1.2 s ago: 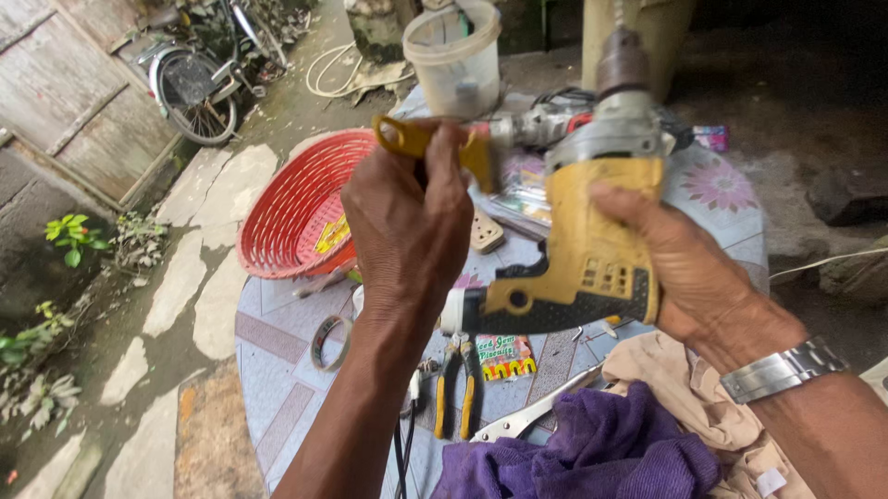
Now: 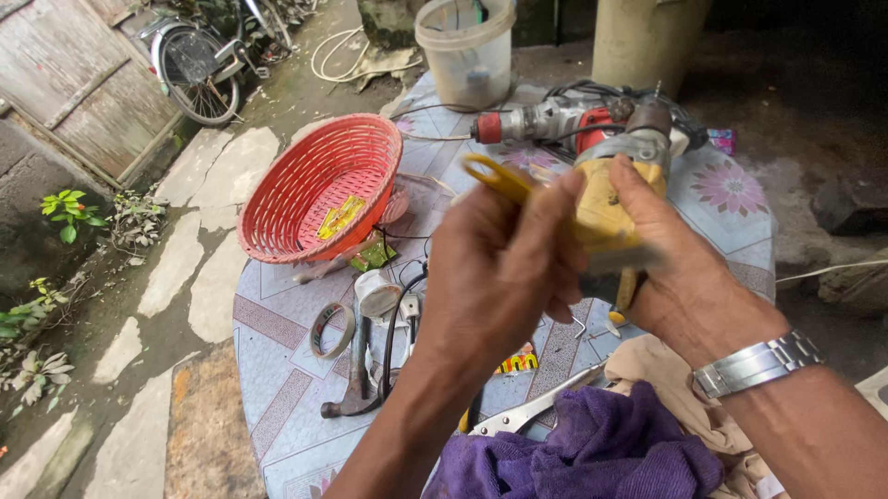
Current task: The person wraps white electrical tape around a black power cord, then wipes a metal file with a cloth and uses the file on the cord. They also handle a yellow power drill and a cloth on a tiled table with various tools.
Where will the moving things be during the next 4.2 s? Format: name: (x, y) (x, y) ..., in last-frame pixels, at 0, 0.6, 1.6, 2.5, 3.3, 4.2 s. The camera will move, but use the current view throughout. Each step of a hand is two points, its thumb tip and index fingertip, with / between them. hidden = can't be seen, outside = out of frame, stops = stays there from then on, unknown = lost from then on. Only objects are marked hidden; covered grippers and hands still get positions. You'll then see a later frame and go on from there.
yellow power drill: (617, 194) (591, 224) (605, 224) (575, 263) (584, 262) (575, 252)
yellow paintbrush: (572, 222) (480, 208) (549, 223) (533, 207) (539, 176) (499, 142)
left hand: (556, 185)/(559, 224) (527, 178)/(514, 189) (557, 199)/(562, 213) (540, 207)/(511, 222) (554, 165)/(545, 184) (497, 118)/(507, 132)
right hand: (619, 165)/(576, 183) (621, 164)/(579, 179) (605, 186)/(574, 201) (598, 206)/(558, 229) (628, 183)/(560, 211) (635, 181)/(550, 210)

